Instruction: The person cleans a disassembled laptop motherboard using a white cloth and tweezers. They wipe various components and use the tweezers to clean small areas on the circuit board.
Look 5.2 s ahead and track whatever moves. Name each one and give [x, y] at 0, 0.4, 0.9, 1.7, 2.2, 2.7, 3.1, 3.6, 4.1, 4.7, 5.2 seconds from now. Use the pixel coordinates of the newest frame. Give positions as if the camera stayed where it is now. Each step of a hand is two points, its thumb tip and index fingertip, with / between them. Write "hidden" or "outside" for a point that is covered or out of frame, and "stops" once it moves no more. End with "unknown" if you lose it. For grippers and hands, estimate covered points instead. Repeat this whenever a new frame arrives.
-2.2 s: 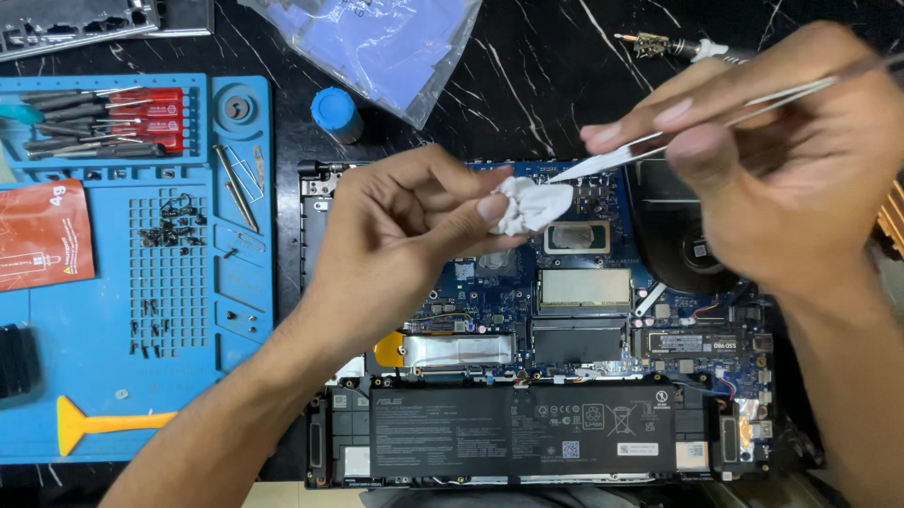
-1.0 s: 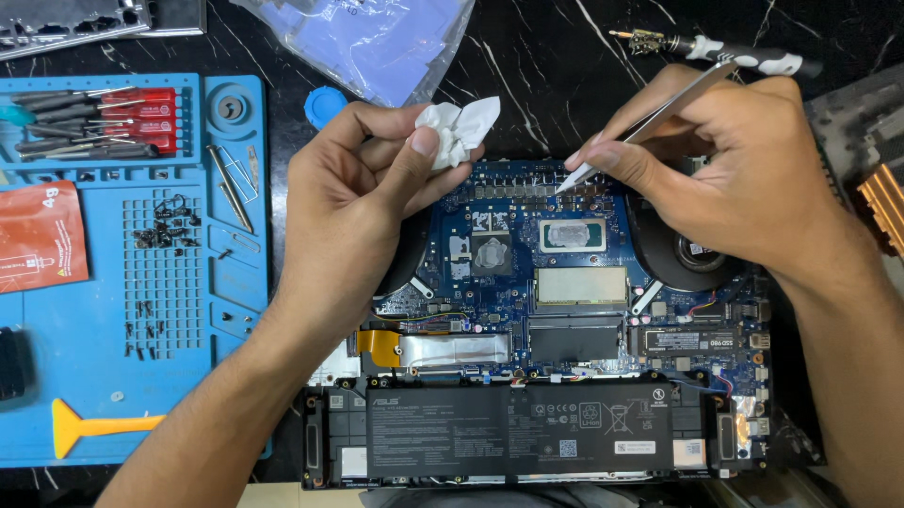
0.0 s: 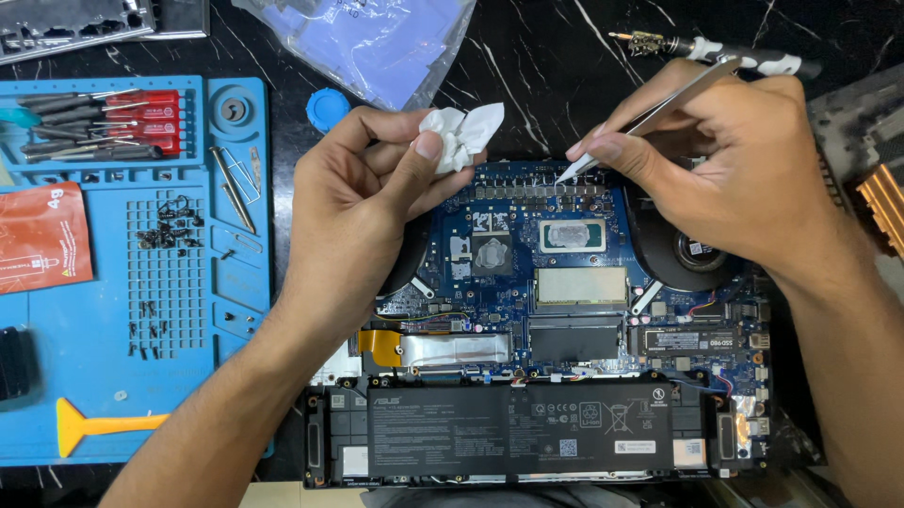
crumpled white cloth: [460, 135] [507, 174] [529, 209] [477, 151] [479, 150] [479, 151] [480, 153] [518, 183] [532, 215] [478, 150] [479, 149]
metal tweezers with white tips: [648, 121] [723, 99] [677, 144] [661, 114] [654, 120] [654, 120] [655, 117] [689, 129] [678, 173] [684, 102] [670, 112]
left hand: [433, 144]/[436, 137] [483, 177]/[485, 170] [503, 207]/[508, 204] [451, 152]/[447, 149] [451, 150]/[447, 150] [452, 152]/[447, 152] [455, 155]/[450, 151] [482, 183]/[496, 179] [513, 225]/[497, 217] [458, 166]/[446, 160] [458, 166]/[450, 158]
right hand: [583, 138]/[588, 142] [649, 119]/[656, 98] [596, 184]/[597, 159] [596, 135]/[606, 140] [590, 139]/[598, 149] [589, 141]/[596, 149] [594, 133]/[598, 140] [620, 156]/[624, 134] [593, 219]/[584, 183] [625, 123]/[634, 126] [611, 135]/[621, 136]

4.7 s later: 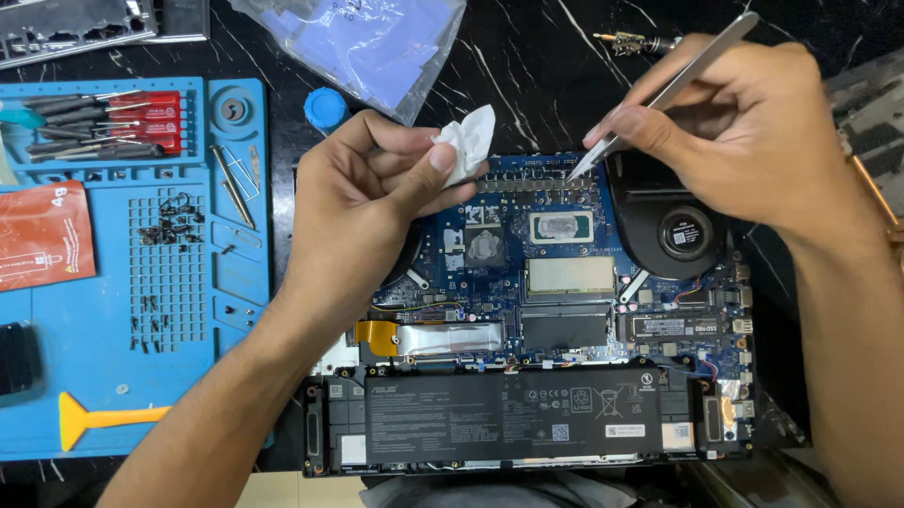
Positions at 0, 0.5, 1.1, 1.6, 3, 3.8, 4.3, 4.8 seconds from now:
crumpled white cloth: [468, 144] [469, 143] [470, 144] [472, 147] [470, 139] [469, 137] [476, 142] [509, 168]
metal tweezers with white tips: [661, 97] [649, 107] [644, 110] [650, 105] [655, 102] [644, 113] [658, 102] [654, 147]
left hand: [449, 159]/[438, 155] [449, 159]/[441, 152] [451, 160]/[443, 154] [455, 162]/[446, 156] [455, 163]/[456, 134] [455, 164]/[456, 133] [465, 169]/[462, 140] [495, 198]/[500, 163]
right hand: [606, 118]/[615, 121] [594, 129]/[604, 130] [588, 130]/[598, 138] [590, 127]/[598, 127] [597, 126]/[605, 125] [584, 134]/[592, 141] [596, 120]/[604, 121] [585, 184]/[586, 158]

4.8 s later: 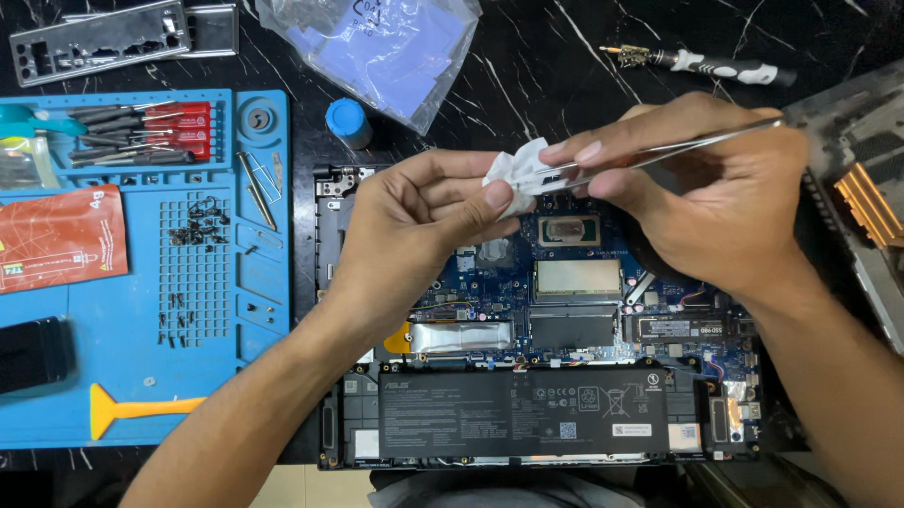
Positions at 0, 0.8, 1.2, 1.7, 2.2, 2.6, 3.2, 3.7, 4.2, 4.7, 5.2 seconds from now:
crumpled white cloth: [520, 174] [494, 146] [496, 148] [497, 146] [497, 148] [498, 148] [499, 148] [500, 149] [501, 152] [550, 204] [510, 186]
metal tweezers with white tips: [657, 154] [705, 131] [697, 137] [691, 144] [692, 140] [697, 136] [693, 143] [689, 146] [735, 120] [705, 210] [724, 198]
left hand: [507, 201]/[511, 169] [484, 166]/[483, 137] [487, 169]/[487, 140] [485, 169]/[485, 138] [486, 169]/[486, 140] [487, 169]/[486, 140] [487, 172]/[487, 142] [487, 171]/[487, 141] [493, 173]/[493, 144] [529, 236]/[533, 194] [504, 200]/[501, 182]
right hand: [592, 187]/[592, 164] [649, 135]/[658, 145] [640, 143]/[647, 148] [633, 154]/[643, 152] [633, 151]/[644, 148] [640, 141]/[647, 145] [631, 154]/[644, 152] [630, 152]/[643, 154] [694, 127]/[690, 122] [646, 225]/[643, 202] [683, 216]/[677, 185]

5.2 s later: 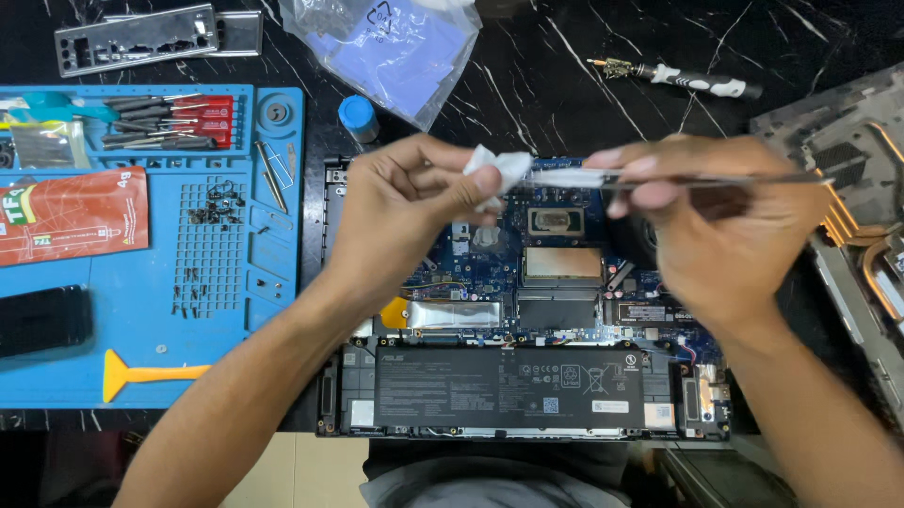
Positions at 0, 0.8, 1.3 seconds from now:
crumpled white cloth: [499, 172] [423, 115] [428, 130]
metal tweezers with white tips: [675, 179] [634, 126] [555, 101]
left hand: [493, 183]/[491, 169] [419, 108]/[419, 98] [426, 134]/[431, 114]
right hand: [641, 194]/[639, 170] [586, 133]/[597, 119] [563, 123]/[590, 97]

